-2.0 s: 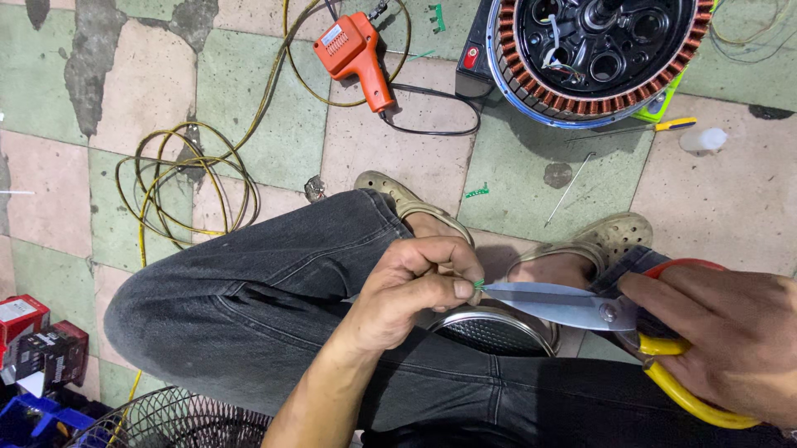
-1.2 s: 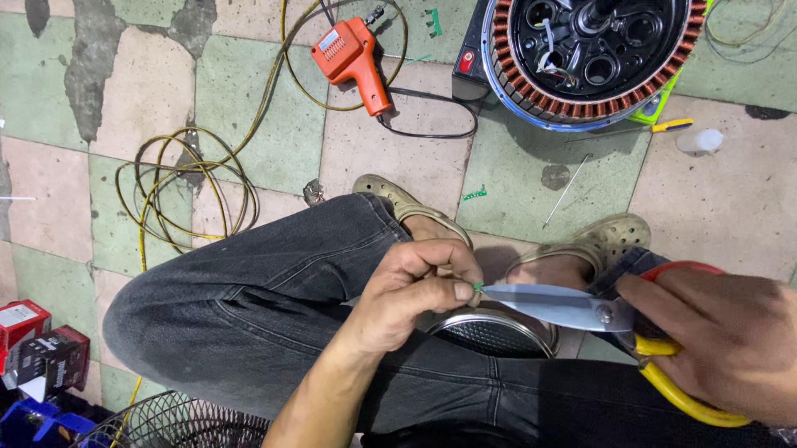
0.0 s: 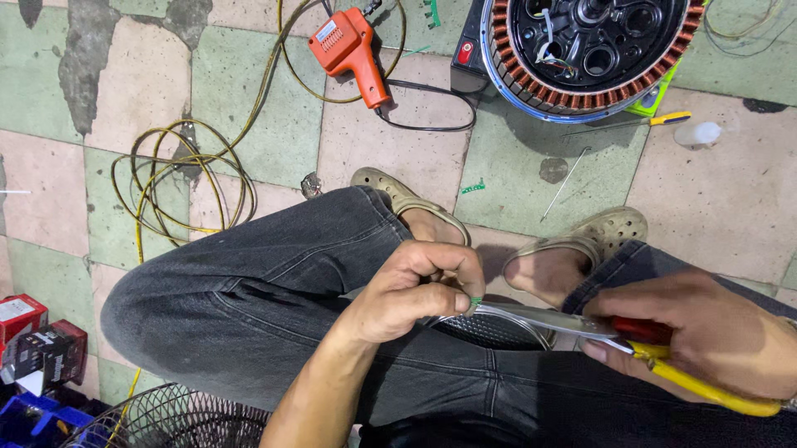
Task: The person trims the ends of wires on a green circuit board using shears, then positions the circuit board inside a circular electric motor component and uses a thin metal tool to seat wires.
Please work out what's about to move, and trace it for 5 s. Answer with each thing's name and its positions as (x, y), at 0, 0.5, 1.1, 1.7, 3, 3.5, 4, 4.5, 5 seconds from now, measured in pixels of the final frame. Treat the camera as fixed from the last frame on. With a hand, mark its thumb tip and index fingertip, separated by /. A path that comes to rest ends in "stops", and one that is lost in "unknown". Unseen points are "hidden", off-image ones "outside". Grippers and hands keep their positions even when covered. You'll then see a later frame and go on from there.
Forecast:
shears with yellow and orange handles: (610, 333) (597, 314) (646, 263) (577, 255) (577, 258) (566, 231) (579, 228) (568, 236) (558, 242)
small green circuit board with wire ends: (476, 301) (475, 289) (462, 258) (491, 272) (494, 259) (493, 263) (499, 275) stops
left hand: (461, 304)/(471, 305) (461, 289)/(473, 295) (456, 272)/(454, 268) (477, 278)/(478, 285) (485, 272)/(488, 271) (482, 276)/(484, 276) (492, 283)/(488, 275) (487, 281)/(483, 276) (488, 281)/(485, 270)
right hand: (597, 355)/(591, 322) (611, 343)/(598, 299) (632, 288)/(645, 286) (523, 287)/(532, 235) (535, 285)/(549, 248) (516, 275)/(529, 221) (522, 285)/(530, 232) (525, 286)/(533, 233) (516, 291)/(524, 245)

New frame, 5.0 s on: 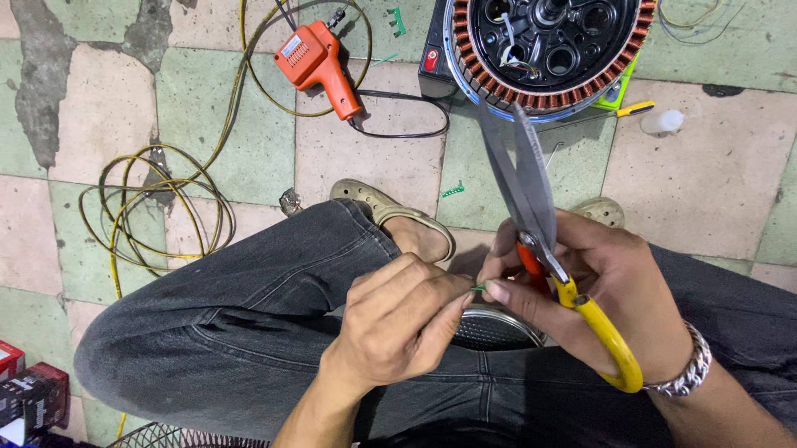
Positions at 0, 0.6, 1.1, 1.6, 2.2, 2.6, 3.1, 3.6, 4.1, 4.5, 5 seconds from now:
shears with yellow and orange handles: (533, 244) (543, 240) (533, 257) (528, 241) (553, 321) (551, 319) (552, 318) (545, 317) stops
small green circuit board with wire ends: (478, 289) (480, 289) (477, 276) (473, 271) (452, 255) (450, 258) (449, 257) (444, 260) (449, 253) stops
left hand: (465, 289)/(461, 279) (464, 291)/(467, 277) (462, 283)/(461, 275) (469, 288)/(461, 287) (446, 267)/(445, 260) (442, 269)/(443, 258) (442, 268)/(442, 254) (435, 270)/(441, 257) (445, 267)/(443, 254) (443, 263)/(441, 251) (446, 258)/(445, 251)
right hand: (496, 297)/(499, 250) (500, 297)/(505, 249) (492, 283)/(500, 239) (485, 283)/(490, 238) (545, 349)/(558, 315) (567, 354)/(565, 307) (555, 353)/(564, 313) (551, 349)/(557, 314) (539, 338)/(560, 302) (547, 337)/(568, 294) (541, 342)/(562, 298)

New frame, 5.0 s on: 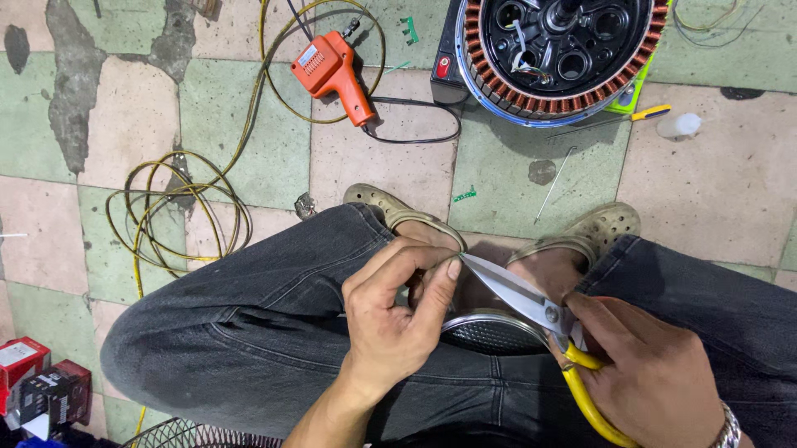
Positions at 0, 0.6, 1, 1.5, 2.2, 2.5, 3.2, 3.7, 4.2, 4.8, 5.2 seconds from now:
shears with yellow and orange handles: (554, 316) (553, 323) (543, 335) (547, 360) (557, 359) (553, 366) (554, 363) (692, 347) (544, 355) (546, 355) (549, 348)
small green circuit board with wire ends: (458, 255) (463, 259) (454, 267) (456, 283) (465, 285) (462, 286) (467, 283) (462, 287) (458, 290) (459, 306) (456, 314)
left hand: (453, 261)/(452, 255) (458, 268)/(458, 261) (450, 280)/(441, 287) (450, 291)/(445, 301) (460, 290)/(458, 282) (459, 288)/(459, 286) (463, 301)/(459, 275) (465, 319)/(454, 311) (458, 295)/(455, 298) (440, 307)/(452, 328) (438, 314)/(452, 334)
right hand: (551, 347)/(574, 303) (563, 351)/(569, 306) (541, 365)/(543, 339) (533, 377)/(544, 366) (549, 385)/(551, 353) (544, 386)/(547, 367) (549, 391)/(557, 366) (547, 376)/(552, 356) (534, 376)/(544, 369) (529, 371)/(534, 350) (544, 367)/(550, 327)

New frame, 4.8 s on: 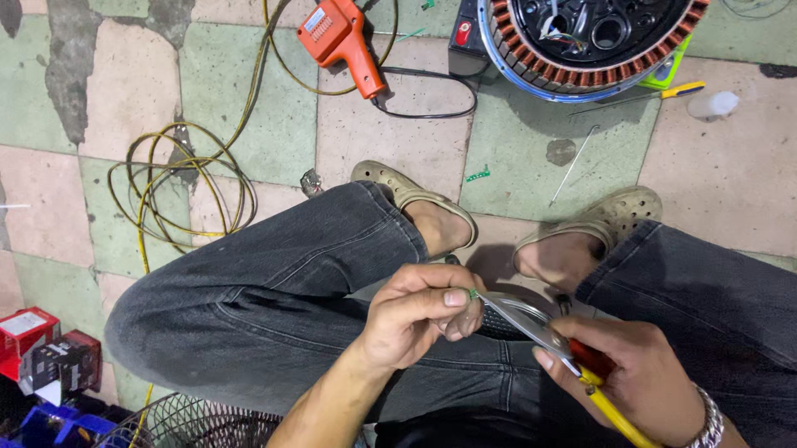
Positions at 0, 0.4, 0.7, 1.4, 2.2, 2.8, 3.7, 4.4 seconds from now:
shears with yellow and orange handles: (560, 345) (564, 337) (566, 335) (545, 340) (547, 351) (572, 265) (571, 247) (563, 264)
small green circuit board with wire ends: (473, 294) (471, 303) (469, 305) (464, 286) (451, 287) (489, 303) stops
left hand: (453, 295)/(465, 316) (451, 302)/(465, 323) (452, 305)/(461, 328) (454, 293)/(462, 305) (446, 292)/(445, 310) (477, 314)/(483, 334) (498, 322)/(486, 293) (496, 319)/(481, 297)
right hand: (542, 360)/(548, 339) (558, 356)/(566, 316) (558, 353)/(575, 309) (538, 356)/(538, 330) (527, 375)/(535, 373) (512, 317)/(521, 268) (513, 309)/(516, 266) (512, 317)/(522, 265)

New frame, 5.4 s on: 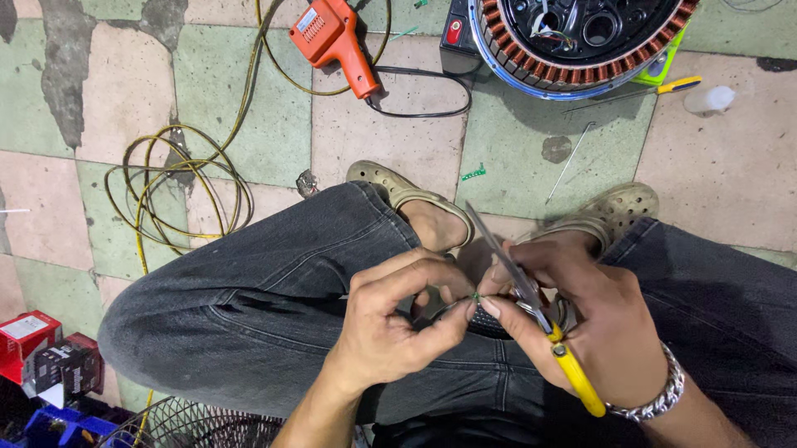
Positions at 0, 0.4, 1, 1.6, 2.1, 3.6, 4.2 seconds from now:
shears with yellow and orange handles: (529, 299) (534, 293) (540, 307) (570, 286) (558, 295) (578, 257) (587, 257)
small green circuit board with wire ends: (476, 297) (471, 292) (474, 294) (489, 285) (485, 284) (508, 280) (515, 284)
left hand: (468, 308)/(461, 289) (458, 302)/(457, 286) (374, 243)/(380, 235) (474, 294)/(469, 272) (474, 292)/(466, 277) (470, 242)/(461, 248) (507, 293)/(512, 275)
right hand: (491, 304)/(510, 261) (480, 307)/(492, 270) (484, 308)/(501, 265) (502, 297)/(521, 268) (498, 293)/(522, 252) (521, 294)/(534, 256) (527, 296)/(544, 253)

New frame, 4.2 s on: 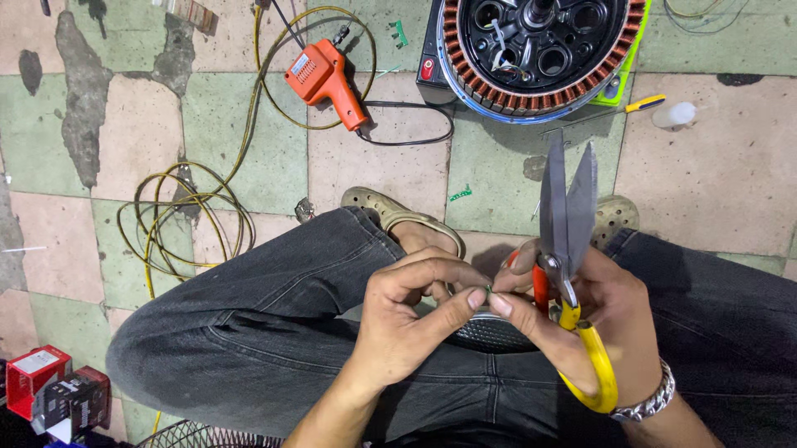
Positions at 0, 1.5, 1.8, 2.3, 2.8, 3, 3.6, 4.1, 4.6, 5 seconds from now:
shears with yellow and orange handles: (554, 265) (573, 259) (582, 251) (543, 236) (549, 294) (529, 294) (520, 297) stops
small green circuit board with wire ends: (488, 292) (485, 285) (488, 279) (496, 305) (458, 262) (452, 270) hidden hidden hidden hidden
left hand: (479, 300)/(484, 284) (475, 292)/(478, 282) (478, 290)/(482, 275) (483, 318)/(500, 289) (455, 276)/(459, 255) (447, 278)/(453, 259) (442, 297)/(446, 271) (445, 298)/(442, 275) (432, 301)/(452, 280) (431, 302)/(452, 280)
right hand: (501, 303)/(516, 263) (498, 300)/(519, 259) (505, 287)/(532, 249) (513, 313)/(504, 271) (513, 311)/(528, 277) (514, 314)/(532, 270) (509, 323)/(522, 269) (513, 325)/(515, 268) (510, 323)/(522, 265) (510, 319)/(531, 257)

